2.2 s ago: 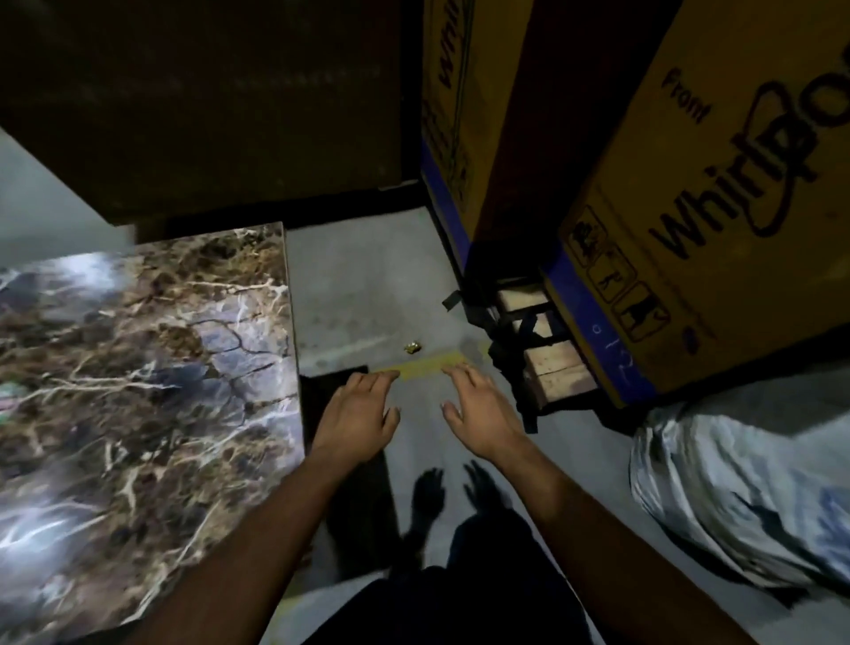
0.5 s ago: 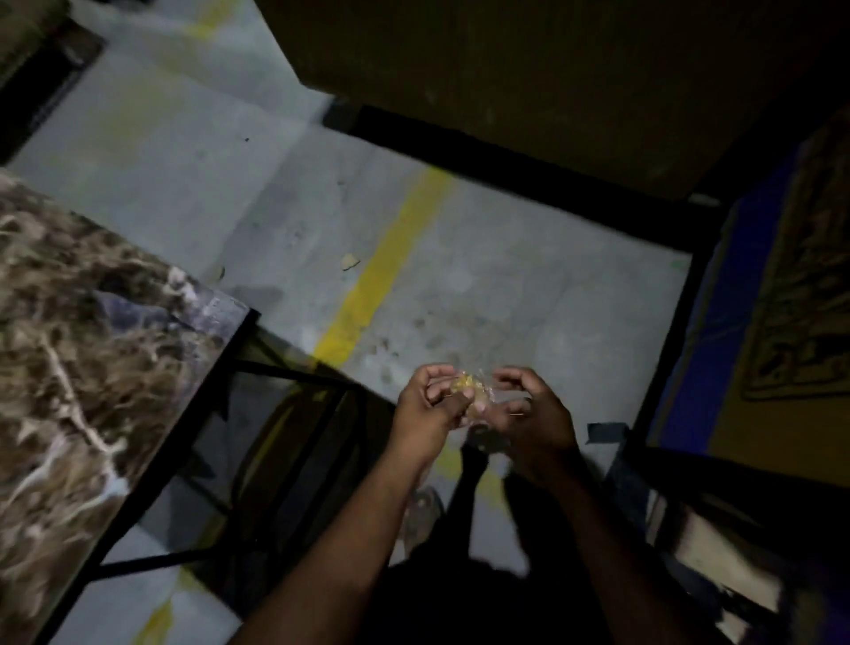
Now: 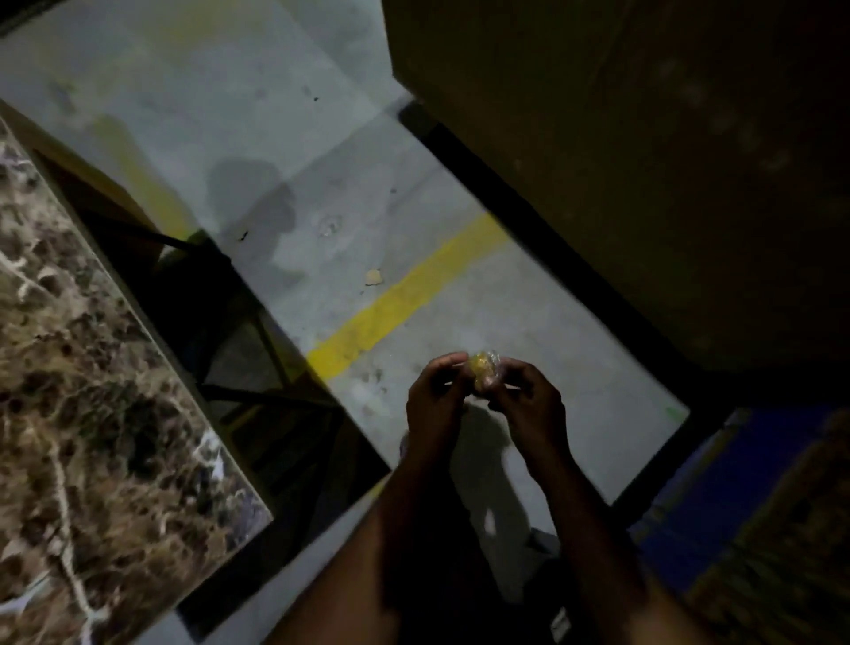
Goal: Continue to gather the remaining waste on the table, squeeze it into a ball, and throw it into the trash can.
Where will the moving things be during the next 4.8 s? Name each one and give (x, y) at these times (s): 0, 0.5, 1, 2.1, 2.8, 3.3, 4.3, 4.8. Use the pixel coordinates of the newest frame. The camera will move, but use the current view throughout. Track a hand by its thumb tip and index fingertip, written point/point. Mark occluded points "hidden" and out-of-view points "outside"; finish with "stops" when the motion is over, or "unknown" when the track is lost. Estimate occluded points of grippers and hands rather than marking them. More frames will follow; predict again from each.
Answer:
crumpled yellow and clear wrapper waste: (447, 365) (448, 201) (402, 205) (315, 140) (242, 139) (252, 146) outside (35, 114)
small tan cardboard scrap: hidden hidden (240, 228) (240, 228) (240, 228) (250, 207) hidden hidden

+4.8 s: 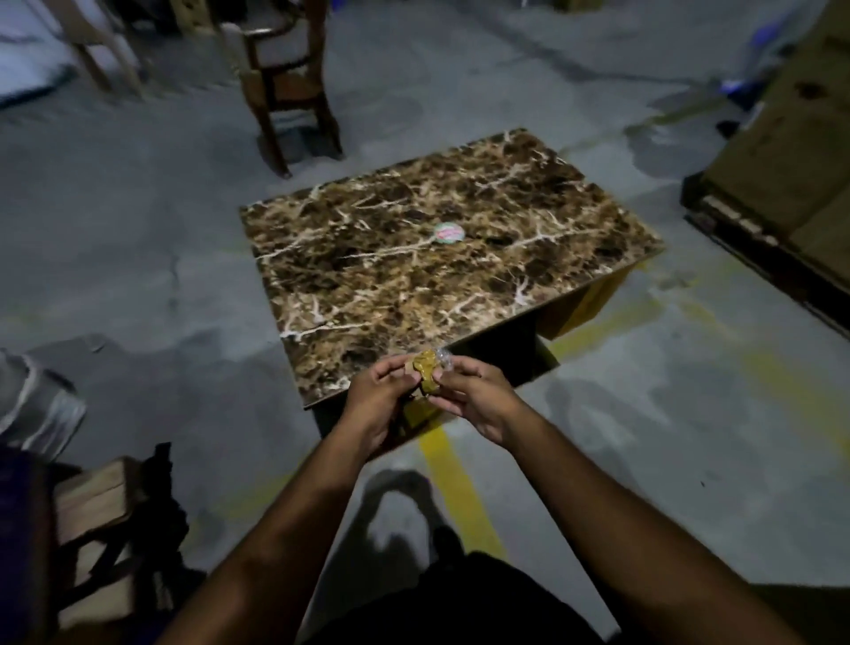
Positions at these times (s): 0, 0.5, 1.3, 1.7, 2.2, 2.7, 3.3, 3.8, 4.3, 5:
crumpled yellow and clear wrapper waste: (428, 368) (268, 307) (138, 192) (174, 112) (250, 74) (365, 67) (455, 78) (492, 149) hidden hidden
left hand: (417, 382)/(418, 366) (253, 315)/(258, 310) (127, 196)/(127, 189) (169, 120)/(172, 113) (247, 77)/(250, 75) (362, 67)/(368, 71) (450, 79)/(454, 78) (486, 149)/(492, 145) (482, 183)/(489, 185) (482, 137)/(493, 141)
right hand: (434, 376)/(430, 365) (284, 305)/(281, 295) (149, 191)/(149, 188) (164, 108)/(180, 107) (249, 71)/(254, 68) (365, 64)/(364, 66) (450, 79)/(454, 80) (486, 150)/(495, 156) (481, 181)/(490, 184) (484, 137)/(492, 144)

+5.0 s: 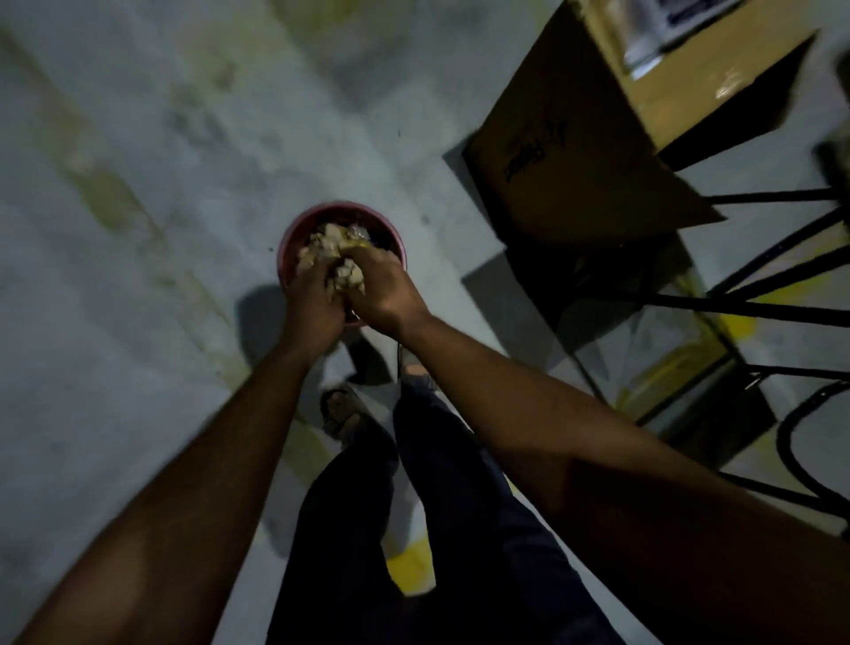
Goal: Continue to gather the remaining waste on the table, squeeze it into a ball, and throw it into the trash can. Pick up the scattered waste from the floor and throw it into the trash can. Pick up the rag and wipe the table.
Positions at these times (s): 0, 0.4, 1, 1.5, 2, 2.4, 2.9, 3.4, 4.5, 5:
purple and white checkered rag: (691, 8) (691, 8) (691, 8) (691, 8) (691, 8) (691, 8) outside outside outside outside
left hand: (338, 295)/(338, 260) (422, 344)/(438, 289) outside outside outside outside outside outside outside outside
right hand: (353, 290)/(351, 262) (490, 361)/(487, 289) outside outside outside outside outside outside outside outside

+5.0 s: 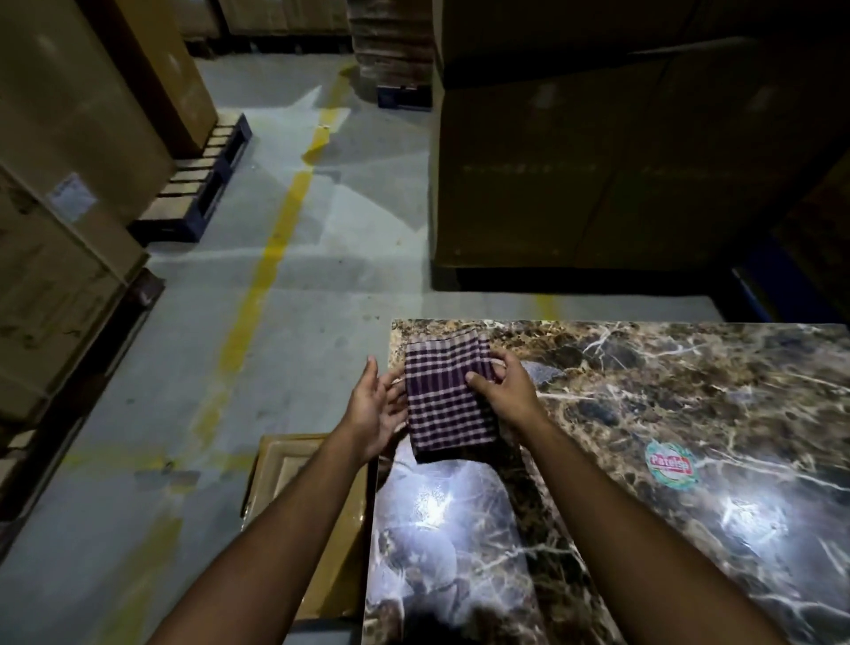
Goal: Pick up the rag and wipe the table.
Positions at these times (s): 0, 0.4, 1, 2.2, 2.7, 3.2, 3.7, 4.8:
purple and white checkered rag: (449, 392) (451, 385) (451, 385) (451, 385) (451, 385) (451, 385) (449, 388) (440, 349)
left hand: (372, 359)/(409, 372) (362, 363)/(396, 370) (377, 391)/(399, 394) (346, 555)/(326, 563) (359, 534)/(357, 539) (363, 432)/(365, 429) (402, 393)/(400, 365) (395, 396)/(387, 364)
right hand: (466, 378)/(482, 354) (392, 420)/(387, 408) (389, 432)/(385, 430) (440, 510)/(435, 492) (432, 500)/(436, 492) (442, 410)/(440, 408) (427, 387)/(431, 355) (414, 348)/(419, 321)

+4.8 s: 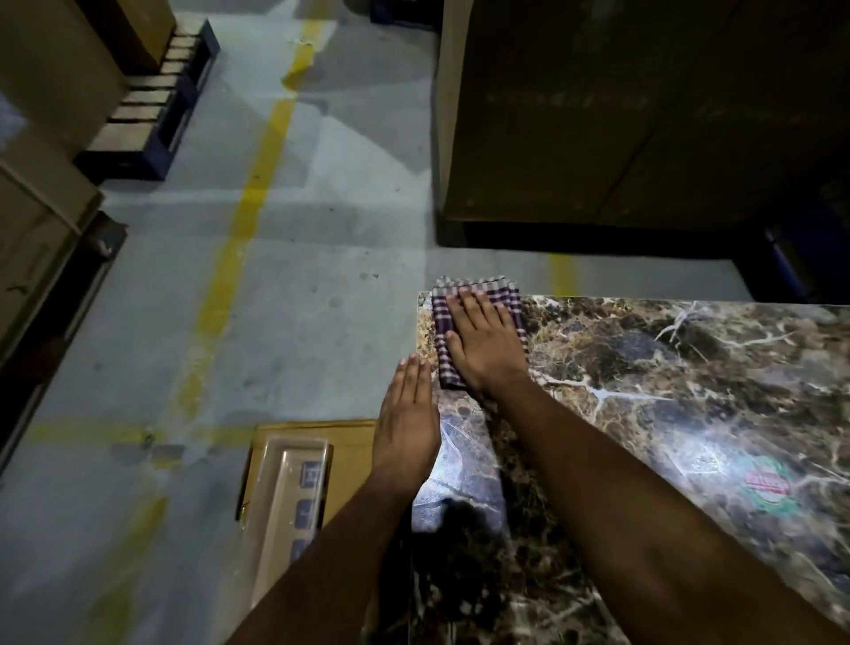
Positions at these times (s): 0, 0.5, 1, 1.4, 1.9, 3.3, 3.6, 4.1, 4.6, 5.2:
purple and white checkered rag: (478, 331) (469, 344) (459, 385) (475, 409) (452, 467) outside outside outside outside (532, 573)
left hand: (429, 394)/(418, 353) (408, 438)/(410, 390) (410, 482)/(409, 438) (413, 507)/(413, 457) (417, 563)/(419, 519) outside outside outside outside (469, 639)/(466, 572)
right hand: (451, 332)/(455, 296) (438, 345)/(441, 308) (425, 391)/(426, 350) (438, 408)/(447, 364) (412, 486)/(411, 433) outside outside outside outside (495, 589)/(494, 528)

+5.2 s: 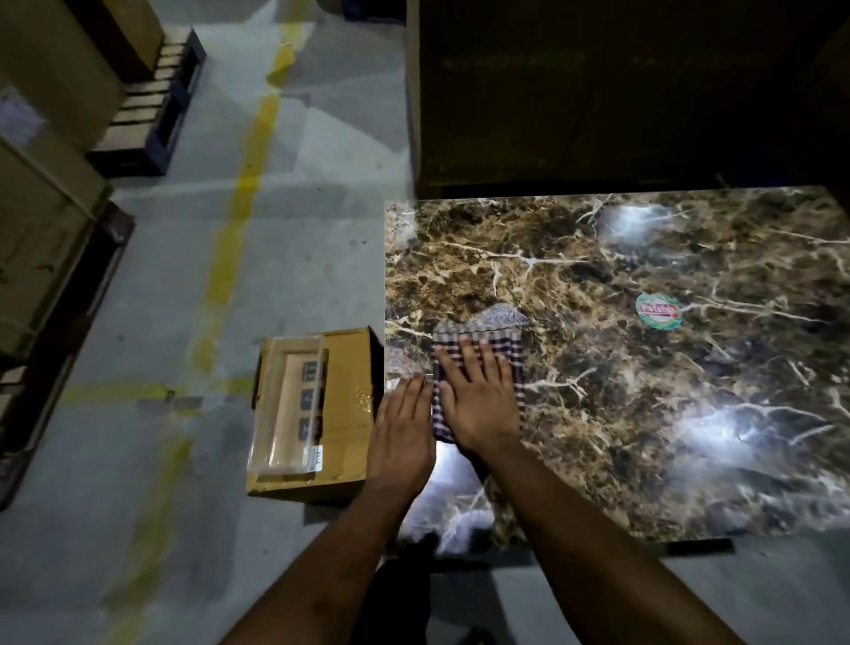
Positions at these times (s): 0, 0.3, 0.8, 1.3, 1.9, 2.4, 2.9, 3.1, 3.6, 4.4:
purple and white checkered rag: (478, 383) (491, 351) (468, 300) (474, 268) (482, 225) (502, 221) (518, 236) (551, 243) (554, 268) (574, 335)
left hand: (428, 415)/(424, 374) (428, 367)/(423, 337) (426, 318)/(419, 287) (429, 271)/(422, 244) (429, 245)/(420, 220) (462, 239)/(458, 213) (485, 245)/(476, 222) (494, 255)/(483, 233) (506, 284)/(492, 259) (515, 349)/(501, 315)
right hand: (446, 384)/(446, 348) (460, 348)/(461, 316) (442, 302)/(438, 275) (450, 272)/(442, 247) (457, 225)/(451, 204) (478, 221)/(474, 197) (497, 236)/(494, 212) (528, 242)/(527, 216) (530, 266)/(529, 240) (545, 332)/(544, 300)

